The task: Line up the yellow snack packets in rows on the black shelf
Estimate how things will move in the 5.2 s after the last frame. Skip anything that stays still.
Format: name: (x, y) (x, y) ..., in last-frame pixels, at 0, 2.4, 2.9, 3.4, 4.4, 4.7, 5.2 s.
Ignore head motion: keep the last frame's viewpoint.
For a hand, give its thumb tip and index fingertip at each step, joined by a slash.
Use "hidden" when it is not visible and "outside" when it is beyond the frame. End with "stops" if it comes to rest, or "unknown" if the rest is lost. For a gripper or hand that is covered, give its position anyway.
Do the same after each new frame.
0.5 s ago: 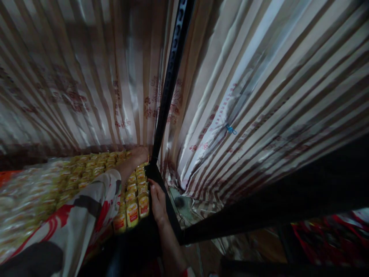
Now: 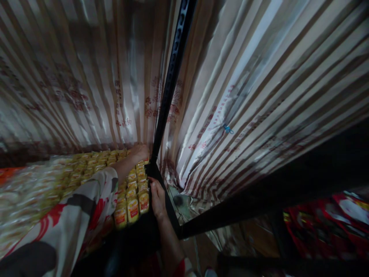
yellow snack packet: hidden hidden outside outside outside (142, 261) (150, 251)
left hand: (148, 153)/(148, 152) outside unknown
right hand: (153, 183)/(147, 178) outside outside outside outside/(144, 250) (157, 253)/(151, 255) (163, 243)/(156, 250)

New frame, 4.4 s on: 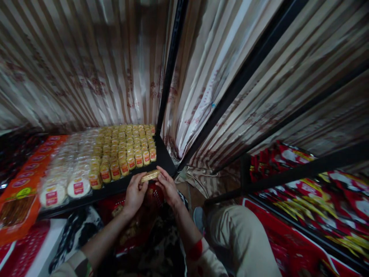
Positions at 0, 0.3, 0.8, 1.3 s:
yellow snack packet: (150, 176) (157, 172) (161, 169) (164, 150)
left hand: (146, 181)/(147, 174) (153, 176)/(152, 168) (157, 167)/(156, 163) (161, 156)/(160, 152)
right hand: (159, 175)/(157, 168) (165, 170)/(161, 173) (168, 167)/(164, 172) (166, 151)/(167, 147)

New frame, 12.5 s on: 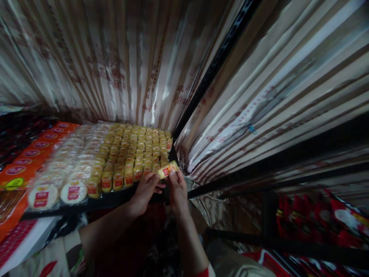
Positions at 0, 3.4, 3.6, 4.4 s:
yellow snack packet: (168, 170) (170, 147) stops
left hand: (162, 174)/(162, 175) (110, 232)/(113, 234) (112, 221)/(113, 219) (128, 216)/(130, 206)

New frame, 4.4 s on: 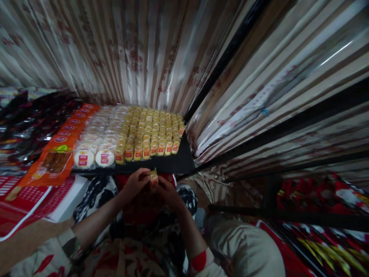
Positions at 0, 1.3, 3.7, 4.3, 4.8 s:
yellow snack packet: (153, 178) (187, 131) (182, 133) stops
left hand: (149, 177)/(150, 172) (184, 129)/(188, 128) unknown
right hand: (155, 184)/(151, 176) (185, 137)/(190, 129) unknown

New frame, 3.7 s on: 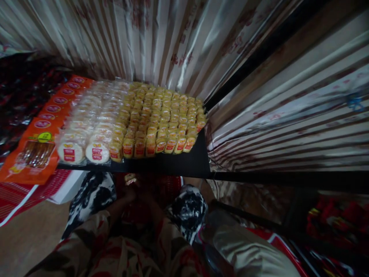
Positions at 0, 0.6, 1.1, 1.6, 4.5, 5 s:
yellow snack packet: hidden hidden hidden (171, 179) (200, 129) (200, 129)

